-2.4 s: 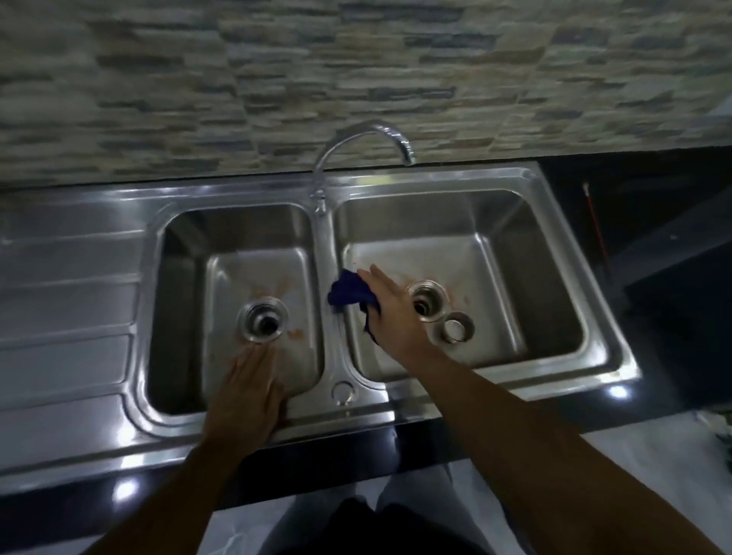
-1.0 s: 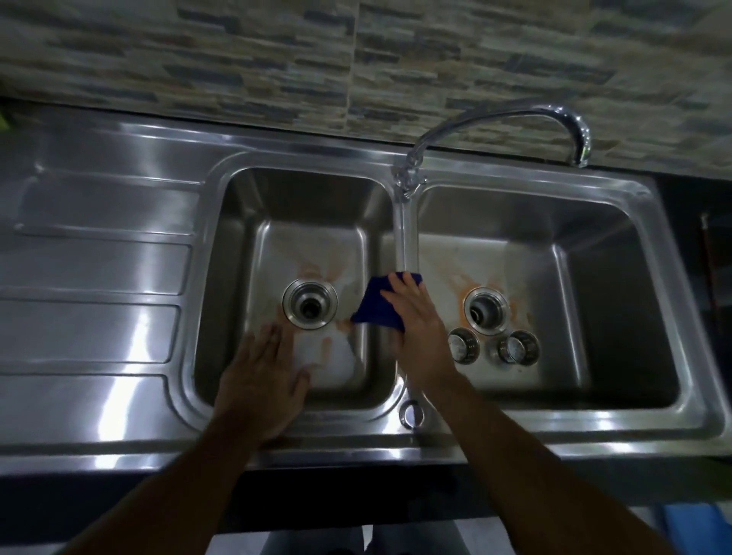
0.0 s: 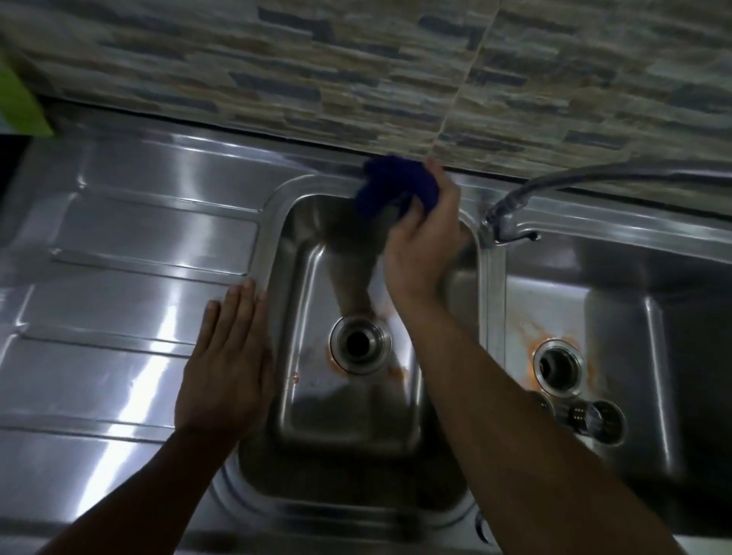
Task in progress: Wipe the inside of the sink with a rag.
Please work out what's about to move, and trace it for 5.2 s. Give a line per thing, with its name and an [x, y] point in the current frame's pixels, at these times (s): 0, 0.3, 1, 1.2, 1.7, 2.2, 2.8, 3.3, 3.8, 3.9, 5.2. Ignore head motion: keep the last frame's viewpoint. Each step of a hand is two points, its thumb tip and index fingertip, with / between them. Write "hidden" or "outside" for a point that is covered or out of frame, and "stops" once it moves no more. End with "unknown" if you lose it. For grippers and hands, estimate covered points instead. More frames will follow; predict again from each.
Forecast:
dark blue rag: [397, 184] [311, 190] [406, 207] [300, 210] [229, 491] [394, 521] [402, 288] [383, 277] [388, 287] [395, 283] [343, 293]
left hand: [274, 338]/[259, 294] [272, 340]/[259, 295] [259, 355]/[236, 304] [204, 397]/[197, 338] [165, 427]/[161, 367] [213, 423]/[213, 357] [274, 284]/[268, 244] [273, 279]/[271, 240] stops
right hand: [414, 213]/[431, 173] [321, 217]/[284, 171] [400, 242]/[386, 181] [306, 246]/[274, 193] [270, 509]/[230, 470] [405, 545]/[369, 524] [413, 310]/[413, 277] [369, 299]/[384, 268] [374, 296]/[399, 271] [375, 293]/[403, 270] [310, 335]/[335, 286]

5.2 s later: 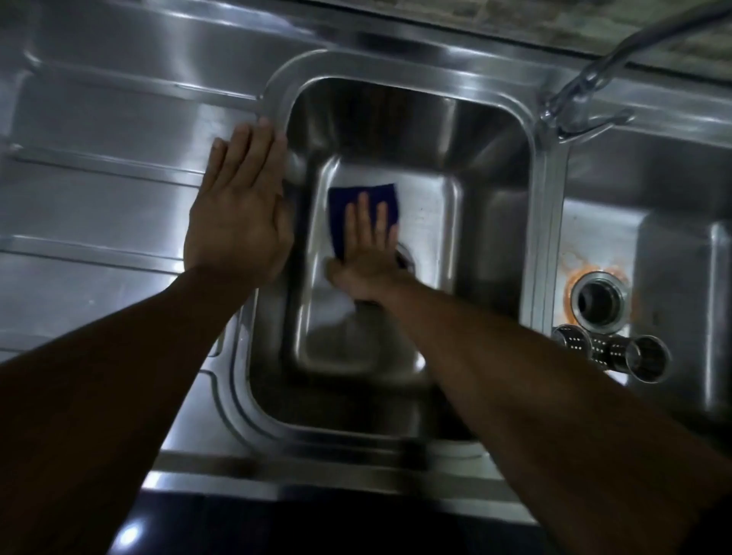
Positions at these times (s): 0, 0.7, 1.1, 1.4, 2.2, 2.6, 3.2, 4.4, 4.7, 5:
dark blue rag: [361, 215] [389, 208] [429, 297] [408, 382] [553, 232] [585, 181] outside outside outside outside
left hand: [277, 189]/[276, 130] [278, 187]/[279, 131] [272, 196]/[275, 135] [289, 197]/[280, 150] [424, 380]/[415, 336] [537, 252]/[523, 200] [601, 237]/[590, 192] [619, 255]/[582, 213] [590, 357]/[568, 301] [524, 349]/[559, 293]
right hand: [326, 262]/[352, 207] [372, 241]/[385, 198] [410, 327]/[422, 292] [421, 368]/[422, 346] [533, 269]/[550, 223] [610, 200]/[604, 165] [709, 206]/outside outside outside outside

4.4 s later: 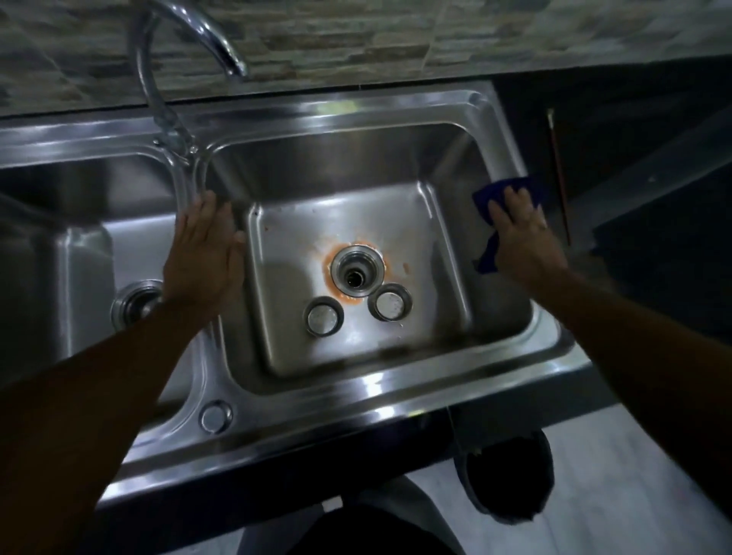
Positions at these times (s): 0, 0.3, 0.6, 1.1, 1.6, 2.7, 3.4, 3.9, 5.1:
dark blue rag: [506, 208] [531, 298] [419, 342] [304, 363] [307, 216] [378, 211] [414, 223] [296, 238] [418, 205]
left hand: [236, 234]/[224, 211] [231, 318]/[219, 282] [198, 331]/[206, 278] [192, 310]/[203, 256] [214, 219]/[195, 179] [211, 220]/[192, 175] [212, 217]/[194, 175] [214, 220]/[196, 178] [396, 326]/[401, 274]
right hand: [498, 254]/[501, 201] [526, 336]/[529, 290] [410, 377]/[418, 328] [315, 383]/[322, 336] [317, 233]/[316, 203] [348, 224]/[366, 193] [405, 244]/[396, 207] [299, 274]/[266, 240] [410, 226]/[392, 195]

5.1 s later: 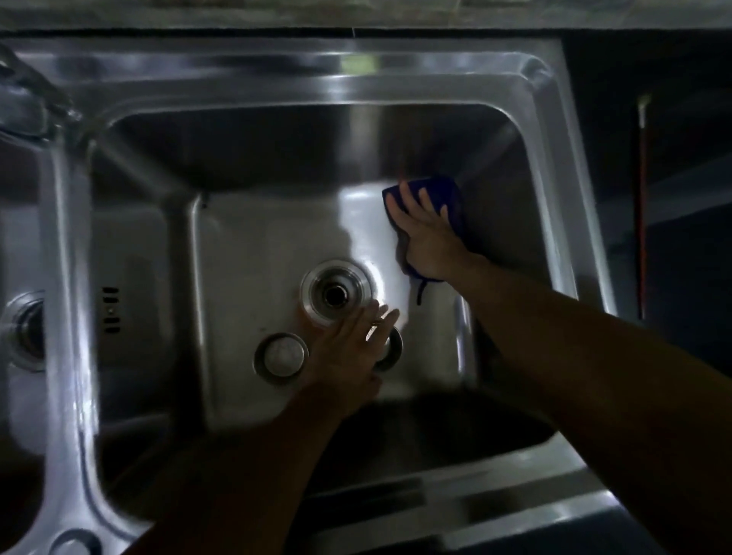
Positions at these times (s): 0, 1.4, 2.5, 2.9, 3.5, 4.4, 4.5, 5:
dark blue rag: [426, 212] [447, 322] [426, 413] [486, 356] [483, 347] [484, 352] [480, 354] [273, 439]
perforated metal strainer cup: [387, 347] [325, 402] [368, 332] [395, 289] [409, 225] [401, 229] stops
perforated metal strainer cup: [281, 357] [281, 357] hidden hidden hidden [298, 354] [297, 350] [242, 360]
left hand: [376, 378]/[391, 310] [340, 441]/[310, 374] [378, 349]/[375, 339] [422, 316]/[405, 277] [421, 249]/[396, 193] [318, 382]/[294, 329] [325, 371]/[299, 335] [249, 350]/[281, 343]
right hand: [412, 238]/[393, 194] [442, 355]/[420, 308] [425, 425]/[420, 351] [490, 412]/[490, 350] [484, 403]/[482, 345] [488, 398]/[488, 342] [489, 399]/[487, 345] [288, 466]/[267, 371]

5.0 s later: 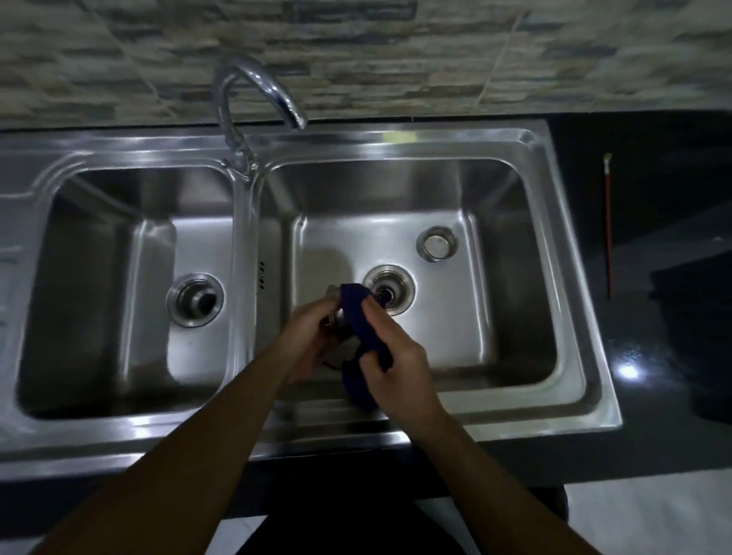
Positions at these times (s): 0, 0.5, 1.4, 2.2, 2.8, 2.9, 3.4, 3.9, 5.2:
dark blue rag: [364, 338] [380, 316] [416, 337] [362, 302] [333, 321] [348, 337] [411, 327] [337, 333] [489, 351]
perforated metal strainer cup: [336, 309] [352, 303] [331, 241] [325, 243] stops
left hand: [345, 297]/[360, 301] [356, 292]/[366, 293] [349, 258]/[325, 214] [282, 256]/[283, 234] [283, 255]/[286, 238] [283, 254]/[286, 239] [279, 256]/[284, 239] [276, 260]/[286, 244] [500, 343]/[497, 337]
right hand: [371, 355]/[362, 299] [382, 328]/[383, 280] [424, 368]/[423, 323] [355, 308]/[369, 275] [325, 354]/[297, 330] [350, 365]/[318, 349] [410, 362]/[379, 333] [343, 358]/[304, 344] [498, 378]/[499, 346]

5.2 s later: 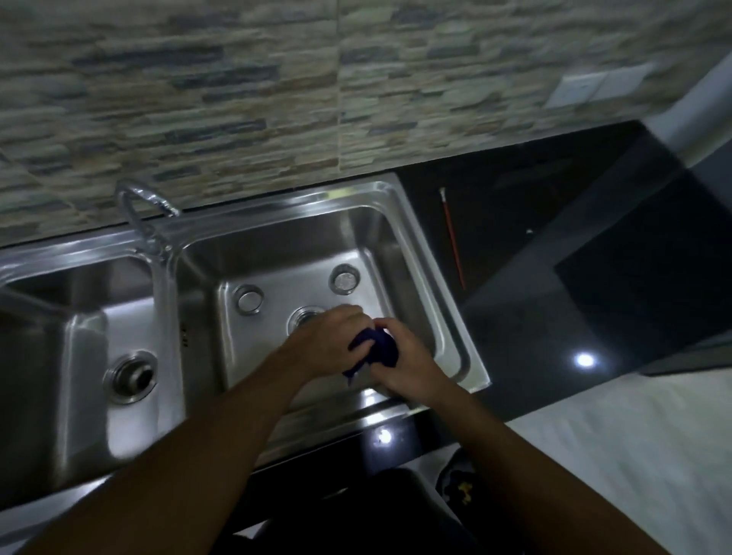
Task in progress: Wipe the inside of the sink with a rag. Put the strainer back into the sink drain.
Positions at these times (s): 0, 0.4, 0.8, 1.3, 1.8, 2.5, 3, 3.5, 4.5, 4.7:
dark blue rag: [373, 348] [451, 302] [517, 301] [511, 321] [524, 327] stops
perforated metal strainer cup: [344, 279] [344, 279] [344, 279] [344, 279] [344, 279] [344, 279] [344, 279] [316, 303] [307, 325] [300, 324]
left hand: [368, 336]/[369, 333] [454, 281]/[467, 272] [517, 332]/[514, 304] [495, 342]/[493, 308] [435, 322]/[426, 296] [195, 326]/[193, 306] [193, 322]/[187, 294] stops
right hand: [374, 364]/[366, 338] [493, 307]/[485, 277] [561, 316]/[552, 290] [519, 335]/[528, 305] [470, 341]/[470, 300] [326, 324]/[327, 287] [333, 289]/[334, 257] [313, 320]/[310, 286] [307, 342]/[308, 320] [293, 330]/[294, 310]

